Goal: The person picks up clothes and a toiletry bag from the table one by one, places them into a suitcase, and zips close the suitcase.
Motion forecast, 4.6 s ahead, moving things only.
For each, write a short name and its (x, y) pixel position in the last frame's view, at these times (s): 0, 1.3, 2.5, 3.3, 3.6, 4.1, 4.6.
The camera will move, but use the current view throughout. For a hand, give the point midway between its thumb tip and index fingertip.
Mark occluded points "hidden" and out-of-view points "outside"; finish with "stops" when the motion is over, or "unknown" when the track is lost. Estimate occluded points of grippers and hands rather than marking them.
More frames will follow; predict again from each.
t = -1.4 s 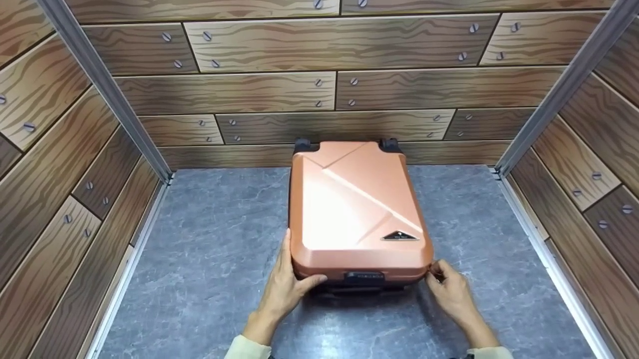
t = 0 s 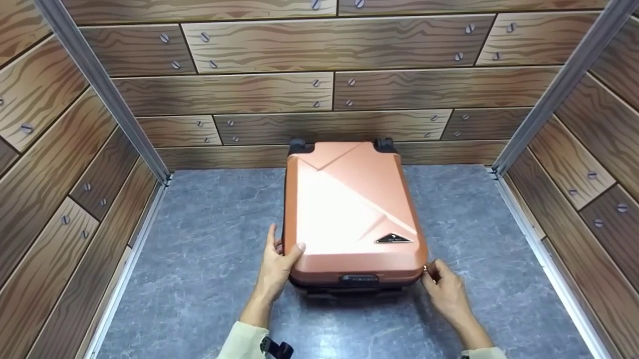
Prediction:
left hand: (299, 235) (314, 256) (314, 260) stops
right hand: (432, 277) (430, 283) (427, 290) (421, 292) (413, 296) (404, 296) (407, 295)

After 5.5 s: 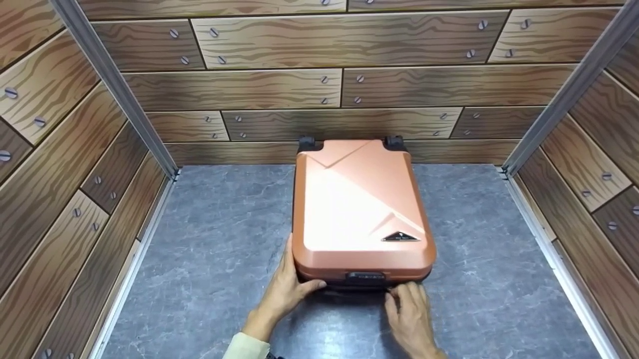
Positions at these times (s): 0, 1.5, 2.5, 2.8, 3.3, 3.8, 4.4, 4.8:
left hand: (318, 258) (316, 261) (318, 261) (318, 261) (310, 249) (308, 241) (310, 236) (314, 244)
right hand: (398, 295) (373, 298) (340, 299) (340, 300) (359, 294) (408, 257) (419, 245) (426, 238)

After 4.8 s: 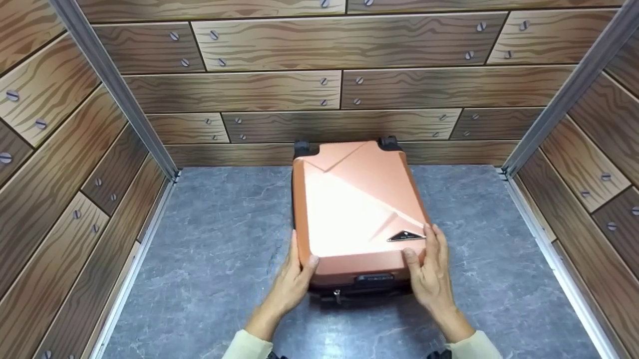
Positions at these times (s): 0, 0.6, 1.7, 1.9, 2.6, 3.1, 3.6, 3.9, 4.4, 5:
left hand: (314, 245) (337, 266) (307, 184) (310, 183) (316, 177) (309, 189) (304, 204) (297, 214) (285, 223) (294, 218)
right hand: (425, 239) (444, 223) (438, 240) (438, 240) (435, 246) (438, 236) (443, 225) (445, 215) (443, 226) (414, 268)

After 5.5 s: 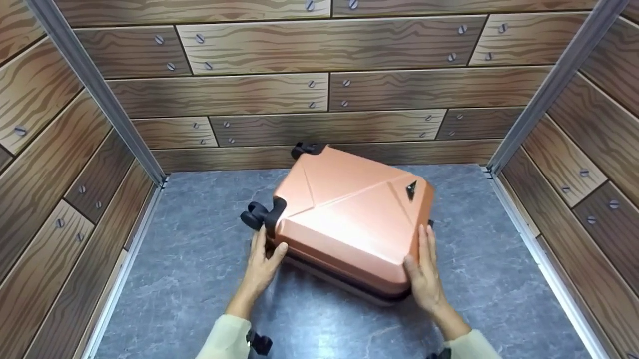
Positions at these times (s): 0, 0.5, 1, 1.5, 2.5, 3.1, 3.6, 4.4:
left hand: (287, 235) (292, 256) (294, 259) (286, 261) (300, 253) (301, 255) stops
right hand: (420, 241) (423, 214) (431, 220) (429, 242) (431, 253) (429, 265) (431, 255) (428, 264)

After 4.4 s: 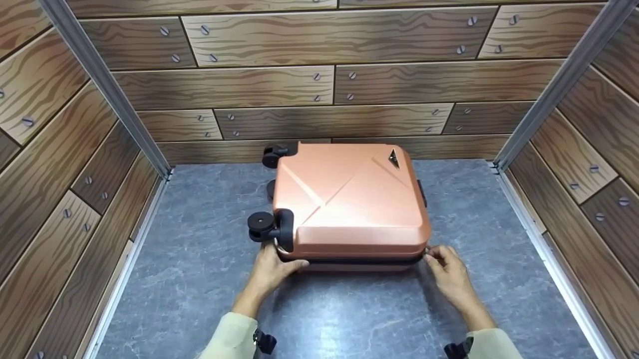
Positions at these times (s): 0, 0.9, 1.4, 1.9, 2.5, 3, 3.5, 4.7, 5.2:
right hand: (432, 259) (429, 267) (422, 271) (419, 271) (415, 275) (407, 274) stops

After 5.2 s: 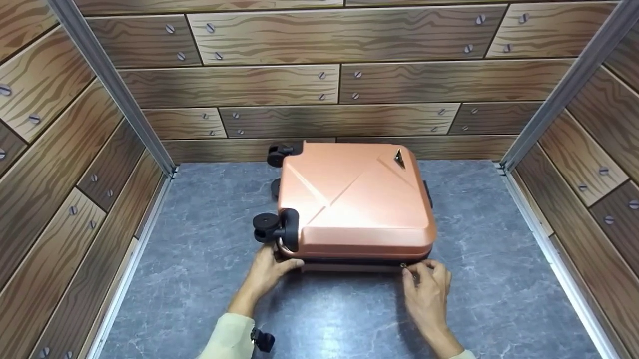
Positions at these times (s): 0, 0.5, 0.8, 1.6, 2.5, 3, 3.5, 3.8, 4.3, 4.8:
left hand: (307, 256) (307, 255) (308, 254) (309, 256) (306, 251) (307, 251) (308, 252) (308, 252) (306, 251) (288, 222)
right hand: (412, 274) (413, 273) (415, 272) (411, 275) (409, 273) (404, 273) (402, 278) (399, 279) stops

